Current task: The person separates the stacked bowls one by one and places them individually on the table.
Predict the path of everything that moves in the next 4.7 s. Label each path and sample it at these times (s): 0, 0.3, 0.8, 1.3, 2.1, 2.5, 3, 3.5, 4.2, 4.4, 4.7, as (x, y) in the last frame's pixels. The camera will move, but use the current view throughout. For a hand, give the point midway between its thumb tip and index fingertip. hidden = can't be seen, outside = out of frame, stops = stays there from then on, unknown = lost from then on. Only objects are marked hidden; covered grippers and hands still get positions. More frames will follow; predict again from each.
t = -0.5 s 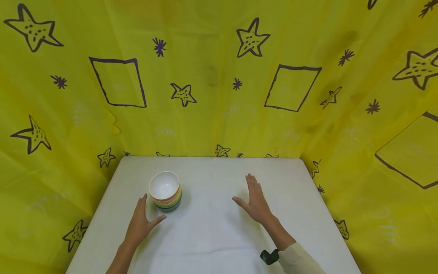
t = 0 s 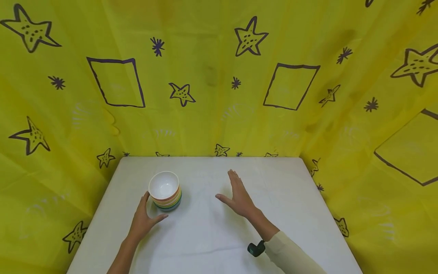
white bowl: (164, 186) (164, 186) (164, 186) (164, 186) (164, 185) (166, 184) (167, 182) (167, 182) (167, 179) (167, 177) (174, 168)
left hand: (159, 204) (162, 204) (165, 204) (166, 203) (167, 200) (168, 199) stops
right hand: (226, 184) (216, 182) (204, 181) (189, 179) (172, 185) (170, 186) (171, 184) (171, 184) (171, 182) (171, 178) (178, 170)

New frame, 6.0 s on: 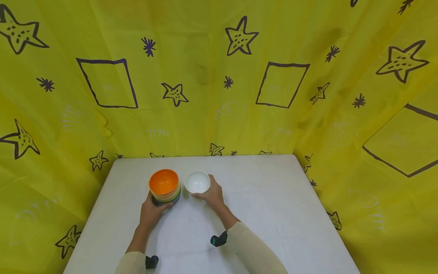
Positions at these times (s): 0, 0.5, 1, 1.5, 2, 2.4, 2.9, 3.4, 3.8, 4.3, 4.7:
right hand: (201, 185) (203, 188) (205, 187) (205, 182) (188, 172) (173, 176) (169, 181) (170, 181) (169, 182) (168, 180) (170, 177)

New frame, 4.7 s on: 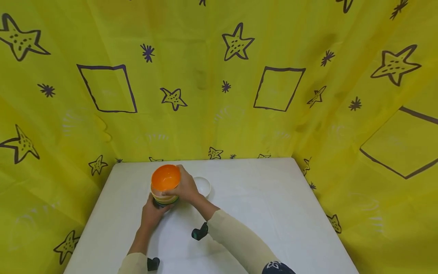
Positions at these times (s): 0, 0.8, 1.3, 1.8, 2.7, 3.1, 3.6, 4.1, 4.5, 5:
orange bowl: (166, 178) (188, 171) (209, 171) (219, 176) (222, 187) stops
right hand: (169, 180) (192, 173) (213, 172) (224, 178) (226, 189) (226, 189) (230, 184) (200, 172) (180, 175) (170, 183)

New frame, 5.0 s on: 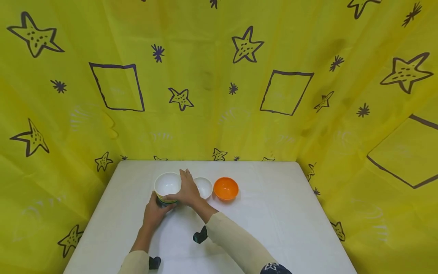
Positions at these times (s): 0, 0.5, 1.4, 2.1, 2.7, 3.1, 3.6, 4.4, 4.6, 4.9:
white bowl: (168, 185) (167, 185) (167, 184) (167, 181) (172, 176) (182, 174) (197, 172) (224, 174) (235, 175) (246, 179)
right hand: (175, 183) (174, 185) (172, 186) (171, 183) (175, 178) (185, 175) (200, 173) (227, 176) (238, 176) (249, 180)

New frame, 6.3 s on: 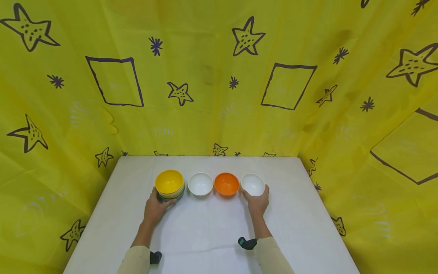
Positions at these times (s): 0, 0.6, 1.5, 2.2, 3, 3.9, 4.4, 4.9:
right hand: (258, 187) (258, 187) (257, 179) (238, 167) (202, 165) (175, 177) (173, 182) (175, 182)

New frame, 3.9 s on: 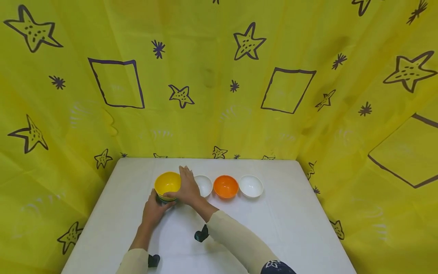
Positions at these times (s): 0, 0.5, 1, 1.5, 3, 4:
yellow bowl: (168, 184) (167, 184) (167, 184) (168, 184) (170, 180) (176, 192)
right hand: (175, 179) (173, 184) (174, 184) (173, 186) (175, 181) (180, 194)

